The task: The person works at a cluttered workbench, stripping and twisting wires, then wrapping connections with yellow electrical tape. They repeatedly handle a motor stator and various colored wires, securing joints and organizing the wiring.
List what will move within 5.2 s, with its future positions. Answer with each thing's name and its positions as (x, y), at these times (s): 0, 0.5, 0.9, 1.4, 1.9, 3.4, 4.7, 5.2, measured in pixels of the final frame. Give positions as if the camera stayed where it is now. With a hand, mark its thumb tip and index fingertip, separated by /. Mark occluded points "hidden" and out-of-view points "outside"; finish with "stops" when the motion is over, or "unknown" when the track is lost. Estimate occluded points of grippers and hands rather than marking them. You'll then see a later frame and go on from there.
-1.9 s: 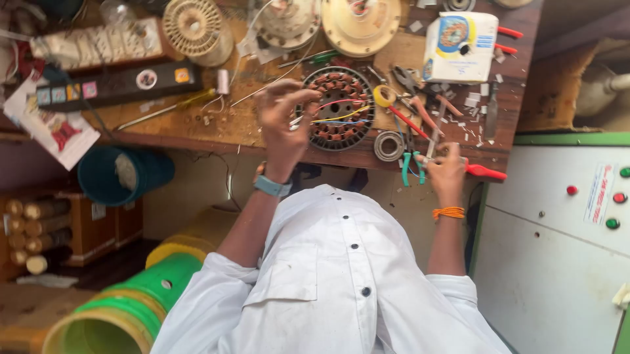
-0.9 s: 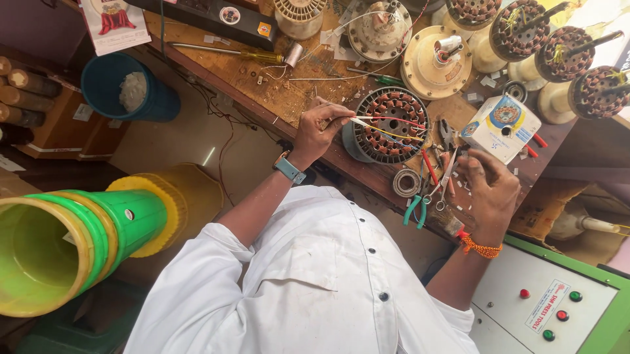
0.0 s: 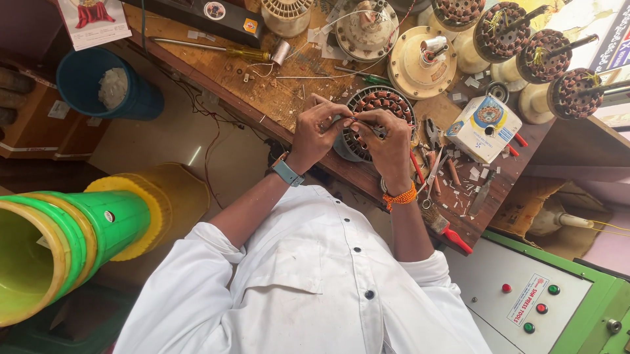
red and yellow stator lead wires with white sleeves: (354, 120) (348, 119) (355, 120) (351, 123) (349, 128) (347, 134) (346, 136) (355, 139)
left hand: (349, 121)/(349, 114) (344, 115)/(336, 109) (350, 123)/(353, 114) (349, 123)/(346, 118) (337, 127)/(339, 133) (343, 137)/(345, 129) (336, 137)/(338, 131) (304, 129)/(303, 147)
right hand: (353, 125)/(357, 116) (353, 122)/(354, 118) (355, 123)/(353, 121) (353, 125)/(352, 122) (351, 130)/(355, 128) (346, 135)/(349, 137) (342, 141)/(349, 137) (351, 140)/(357, 138)

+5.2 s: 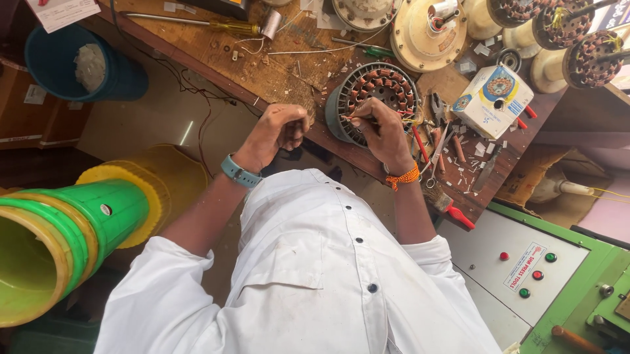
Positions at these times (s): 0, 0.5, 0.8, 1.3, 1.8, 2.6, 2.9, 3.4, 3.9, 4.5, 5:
left hand: (302, 111)/(302, 130) (342, 100)/(342, 122) (338, 106)/(341, 117) (338, 112)/(337, 119) (342, 114)/(336, 111) (343, 114)/(342, 112) (350, 105)/(345, 103) (358, 106)/(359, 96) (178, 92)/(191, 94) (226, 123)/(225, 120) (203, 58)/(194, 41)
right hand: (352, 119)/(358, 118) (345, 119)/(349, 114) (345, 118)/(347, 112) (347, 117)/(347, 108) (347, 114)/(351, 109) (354, 112)/(357, 107) (360, 109)/(359, 101) (370, 103)/(366, 104) (406, 87)/(395, 94) (423, 89)/(421, 96) (419, 99)/(415, 101)

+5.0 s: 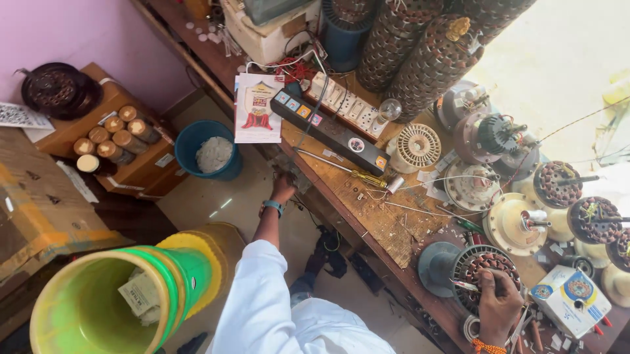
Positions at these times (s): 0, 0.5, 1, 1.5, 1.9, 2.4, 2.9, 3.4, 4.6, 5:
red and yellow stator lead wires with white sleeves: (467, 286) (453, 288) stops
long grey-green electrical cable: (299, 146) (320, 207) (390, 295) (368, 264) (386, 307) (367, 302) (414, 319) (368, 256) (354, 244) (368, 257)
yellow-taped probe with red lead: hidden hidden hidden (347, 352) outside outside outside (509, 328) outside outside
left hand: (304, 176)/(302, 163) (336, 248)/(337, 243) (378, 244)/(382, 250) (360, 240)/(373, 242) (381, 294)/(403, 311) (376, 286)/(389, 307) (420, 294)/(437, 309) (400, 276)/(409, 275) (360, 235)/(348, 253) (431, 282)/(448, 272)
right hand: (487, 271)/(482, 271) (443, 298)/(433, 297) (339, 287)/(365, 262) (327, 320)/(344, 306) (321, 298)/(340, 279) (344, 307)/(344, 299) outside (494, 311)/(564, 293) outside (463, 331)/(463, 314)

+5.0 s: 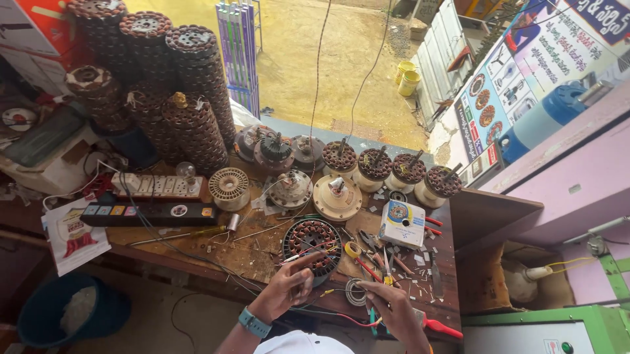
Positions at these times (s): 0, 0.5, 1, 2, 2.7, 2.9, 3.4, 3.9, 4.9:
long grey-green electrical cable: (251, 288) (260, 293) (253, 284) (246, 277) (245, 282) (243, 282) (242, 277) (243, 277) (239, 274)
left hand: (308, 272)/(322, 256) (328, 285)/(338, 290) (318, 291)/(327, 275) (293, 300)/(306, 291) (291, 260)/(291, 255) (292, 259)/(293, 257) (295, 260)/(294, 255) (297, 256)/(296, 251) (303, 261)/(299, 254)
right hand: (370, 295)/(362, 281) (348, 312)/(344, 296) (340, 296)/(338, 290) (315, 303)/(321, 298) (300, 258)/(297, 253) (301, 258)/(298, 253) (304, 260)/(303, 257) (306, 259)/(304, 249) (309, 261)/(306, 253)

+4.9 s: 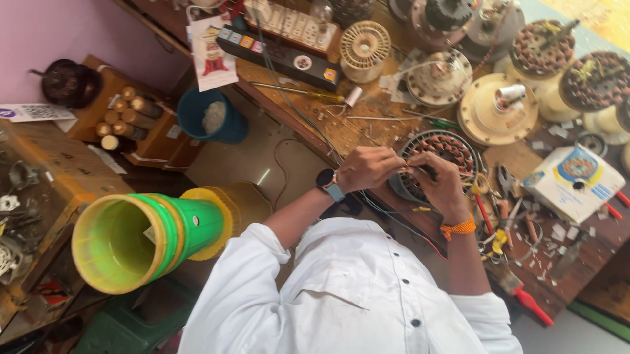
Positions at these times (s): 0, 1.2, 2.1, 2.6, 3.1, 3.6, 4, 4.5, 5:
red and yellow stator lead wires with white sleeves: (409, 165) hidden (418, 162) (452, 177) (452, 177) (452, 177) (452, 177) (440, 172) (441, 168)
long grey-green electrical cable: (335, 157) (337, 157) (333, 145) (350, 149) (350, 149) (334, 155) (326, 152) stops
yellow-taped probe with red lead: (498, 241) (498, 241) (498, 241) (487, 239) (515, 250) (516, 251) (493, 217) (464, 194) (460, 189)
left hand: (404, 170)/(404, 162) (382, 168)/(380, 173) (350, 145)/(349, 159) (359, 153)/(356, 160) (430, 177)/(443, 155) (426, 126)/(429, 111) (431, 173)/(433, 161) (445, 169)/(442, 162) (437, 171)/(432, 166)
right hand: (409, 171)/(411, 162) (392, 174)/(393, 169) (378, 174)/(386, 160) (484, 229)/(499, 234) (529, 229)/(535, 233) (533, 232)/(525, 230) (498, 200)/(494, 196) (469, 175)/(461, 175) (455, 177)/(450, 175)

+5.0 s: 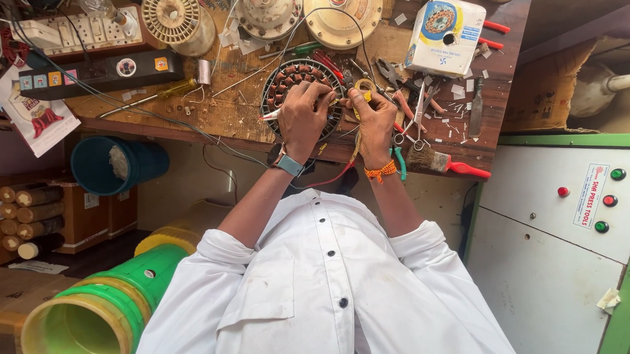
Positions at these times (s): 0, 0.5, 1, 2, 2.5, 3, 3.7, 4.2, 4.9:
red and yellow stator lead wires with white sleeves: (271, 116) (271, 110) (274, 104) (270, 97) stops

